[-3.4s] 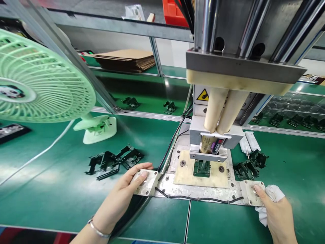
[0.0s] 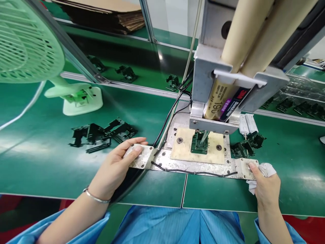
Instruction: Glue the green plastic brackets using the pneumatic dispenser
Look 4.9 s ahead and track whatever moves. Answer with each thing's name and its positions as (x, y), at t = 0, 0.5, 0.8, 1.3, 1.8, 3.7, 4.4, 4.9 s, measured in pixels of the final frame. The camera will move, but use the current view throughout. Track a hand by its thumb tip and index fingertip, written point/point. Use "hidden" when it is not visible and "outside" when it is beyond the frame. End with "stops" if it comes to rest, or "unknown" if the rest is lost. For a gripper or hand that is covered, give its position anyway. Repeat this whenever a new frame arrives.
green plastic bracket: (200, 142) (200, 142) (198, 151) (204, 196) (209, 208) hidden hidden hidden
green plastic bracket: hidden hidden hidden hidden hidden hidden (204, 173) (200, 142)
white wiping cloth: (263, 174) (263, 174) (264, 174) (238, 214) (258, 237) hidden hidden (274, 182)
left hand: (145, 145)/(145, 141) (204, 155)/(200, 132) (205, 150)/(193, 146) (213, 226)/(220, 184) outside/(216, 196) unknown
right hand: (249, 162)/(258, 171) (249, 162)/(259, 172) (249, 162)/(258, 172) (227, 223)/(221, 204) (246, 232)/(243, 230) unknown

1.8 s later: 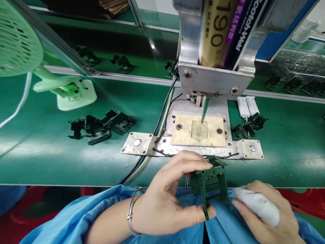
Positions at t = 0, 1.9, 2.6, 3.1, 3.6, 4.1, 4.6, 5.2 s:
green plastic bracket: hidden hidden (205, 154) (199, 125) stops
white wiping cloth: (258, 205) hidden hidden (274, 159) (261, 155) stops

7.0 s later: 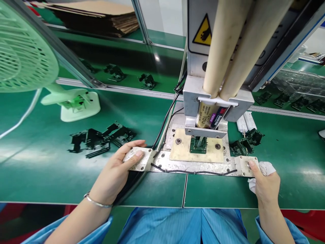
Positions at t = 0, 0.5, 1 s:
left hand: (146, 150)/(144, 143) (146, 149)/(144, 143) (193, 156)/(184, 130)

